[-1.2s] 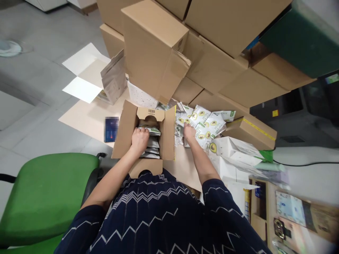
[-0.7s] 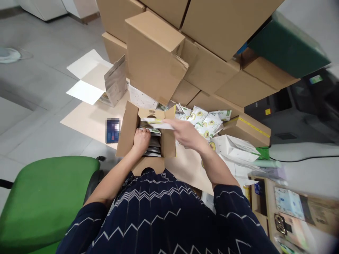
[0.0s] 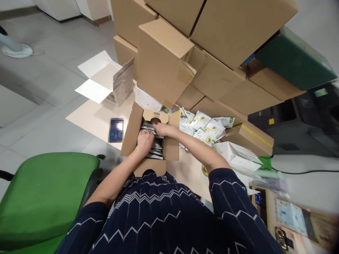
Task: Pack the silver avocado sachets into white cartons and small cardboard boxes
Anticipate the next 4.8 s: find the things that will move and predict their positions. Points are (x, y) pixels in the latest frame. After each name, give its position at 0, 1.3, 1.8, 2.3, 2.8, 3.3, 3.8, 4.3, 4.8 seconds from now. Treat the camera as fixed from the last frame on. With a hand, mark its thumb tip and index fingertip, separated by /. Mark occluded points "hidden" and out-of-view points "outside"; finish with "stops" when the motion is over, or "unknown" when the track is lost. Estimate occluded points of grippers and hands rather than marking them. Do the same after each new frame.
silver avocado sachet: (203, 137) (203, 137) (203, 136) (192, 110) (151, 122) (150, 124) (153, 125) stops
left hand: (150, 135)/(150, 136) (150, 133)/(151, 131) (150, 134)/(151, 132) (150, 134)/(152, 132) (150, 133)/(150, 132) (149, 133)/(150, 131) (149, 131)/(153, 122) stops
right hand: (157, 130)/(154, 128) (199, 143)/(205, 137) (200, 144)/(201, 140) (208, 124)/(200, 120) (156, 127)/(155, 123) (153, 124)/(152, 123) (155, 120)/(154, 120) (206, 129)/(205, 132) (208, 128)/(211, 130)

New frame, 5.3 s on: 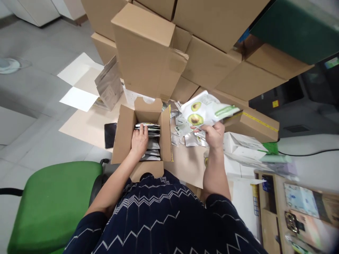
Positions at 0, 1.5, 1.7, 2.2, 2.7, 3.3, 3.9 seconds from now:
silver avocado sachet: (207, 111) (146, 122) (146, 122) (147, 122) (147, 122) hidden hidden
left hand: (144, 135)/(146, 126) (143, 136)/(146, 128) (143, 135)/(146, 127) (141, 144)/(147, 136) (131, 172)/(140, 163) (138, 152)/(133, 135) (135, 152)/(137, 135)
right hand: (200, 126)/(199, 124) (151, 123)/(150, 122) (151, 117)/(152, 115) (164, 114)/(160, 107) (163, 116)/(156, 115) (158, 122)/(159, 108) (163, 114)/(164, 105)

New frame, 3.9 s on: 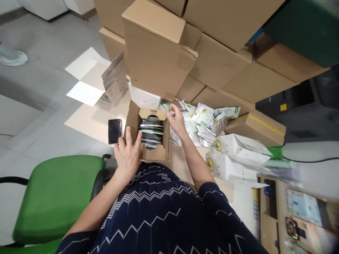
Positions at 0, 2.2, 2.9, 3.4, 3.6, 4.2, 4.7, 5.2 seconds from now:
small cardboard box with yellow tape: (150, 133) (186, 165) (196, 165) (194, 169) stops
small cardboard box with torn flaps: (157, 52) (157, 52) (156, 43) (158, 108) (158, 128) (150, 127) stops
right hand: (168, 112)/(169, 103) (201, 175)/(205, 164) (189, 179)/(201, 164) (215, 138)/(208, 127) (190, 121)/(191, 110) (173, 135)/(172, 122) (170, 136)/(170, 125) (176, 121)/(174, 124)

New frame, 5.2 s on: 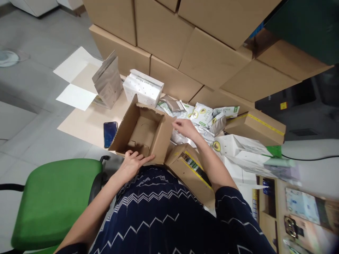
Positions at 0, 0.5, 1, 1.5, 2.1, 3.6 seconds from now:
silver avocado sachet: (173, 104) (169, 104) (185, 97) (139, 149) (141, 154) hidden
left hand: (139, 161)/(154, 154) (143, 161)/(158, 155) (144, 161)/(158, 156) (145, 162)/(154, 157) (145, 161)/(145, 154) (145, 159)/(145, 157)
right hand: (173, 124)/(171, 127) (173, 110)/(173, 105) (200, 109)/(194, 97) (146, 151)/(142, 150) (148, 151)/(145, 151) (173, 114)/(173, 116)

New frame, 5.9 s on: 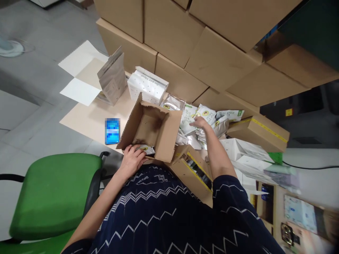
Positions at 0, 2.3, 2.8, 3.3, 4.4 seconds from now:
silver avocado sachet: (183, 136) (183, 136) (185, 132) (182, 130) (144, 144)

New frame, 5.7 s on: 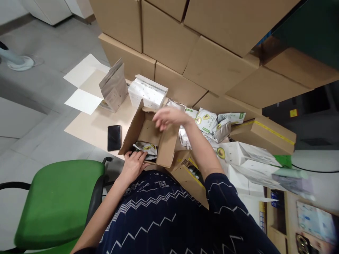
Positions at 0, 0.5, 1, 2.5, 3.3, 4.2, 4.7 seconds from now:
silver avocado sachet: (175, 105) (175, 105) (172, 108) (146, 146) (151, 151) (151, 151) hidden
silver avocado sachet: (206, 121) (206, 121) (206, 121) (206, 121) (205, 119) (150, 130) (152, 142)
left hand: (148, 162)/(148, 153) (149, 162)/(147, 155) (149, 162)/(147, 155) (147, 155)/(146, 150) (143, 148)/(145, 150) (141, 148)/(146, 147) (143, 144)/(147, 135)
right hand: (156, 119)/(154, 121) (180, 116)/(180, 112) (180, 114)/(180, 108) (134, 144)/(139, 141) (197, 127)/(204, 116) (159, 129)/(154, 127) unknown

